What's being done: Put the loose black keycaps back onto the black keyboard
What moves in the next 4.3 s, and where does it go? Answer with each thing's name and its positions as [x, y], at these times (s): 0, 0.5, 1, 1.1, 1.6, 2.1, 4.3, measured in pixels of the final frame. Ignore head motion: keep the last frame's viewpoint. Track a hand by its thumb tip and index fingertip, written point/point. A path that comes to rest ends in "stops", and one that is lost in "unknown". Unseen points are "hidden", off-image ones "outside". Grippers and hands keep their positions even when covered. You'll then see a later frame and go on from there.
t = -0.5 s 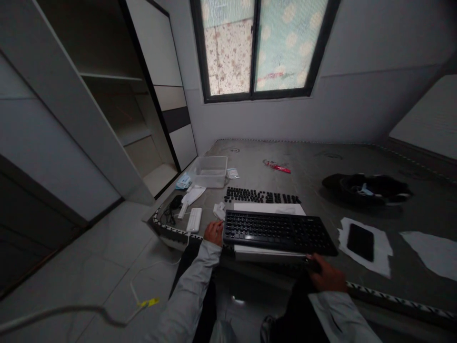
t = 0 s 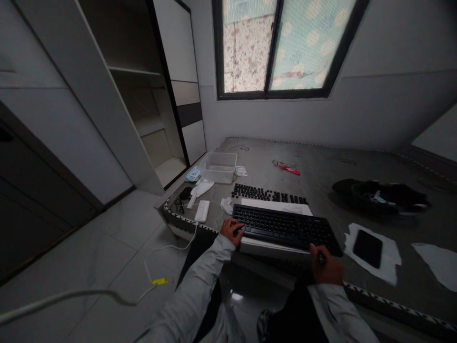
black-handled tool: [321, 258] [266, 221] [252, 219] [251, 220] [250, 210] [245, 215] [253, 217]
right hand: [310, 246]/[311, 255] [270, 207]/[267, 216] [254, 207]/[255, 215] [252, 208]/[254, 215] [241, 207]/[244, 215] [236, 212]/[237, 219] [246, 212]/[247, 222]

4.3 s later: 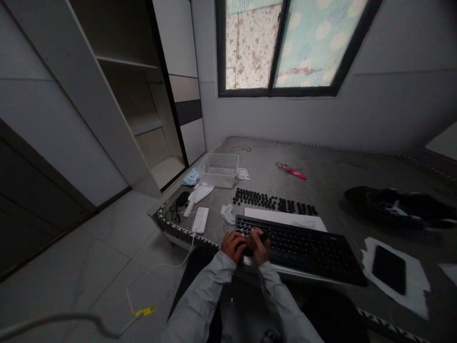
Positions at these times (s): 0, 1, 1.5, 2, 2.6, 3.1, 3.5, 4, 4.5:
black-handled tool: [261, 237] [256, 239] [256, 238] [288, 242] [304, 276] [309, 278] [307, 277] [302, 274] [305, 273]
left hand: [246, 244]/[247, 242] [249, 245]/[249, 238] [249, 245]/[247, 237] [247, 241]/[246, 238] [230, 230]/[234, 229] [232, 229]/[233, 230] [234, 231]/[233, 232] [225, 227]/[224, 224] [225, 227]/[224, 226]
right hand: [253, 230]/[254, 241] [264, 223]/[263, 235] [262, 223]/[261, 234] [279, 230]/[279, 243] [296, 261]/[301, 274] [300, 264]/[305, 277] [298, 263]/[303, 275] [298, 263]/[297, 264] [301, 265]/[299, 262]

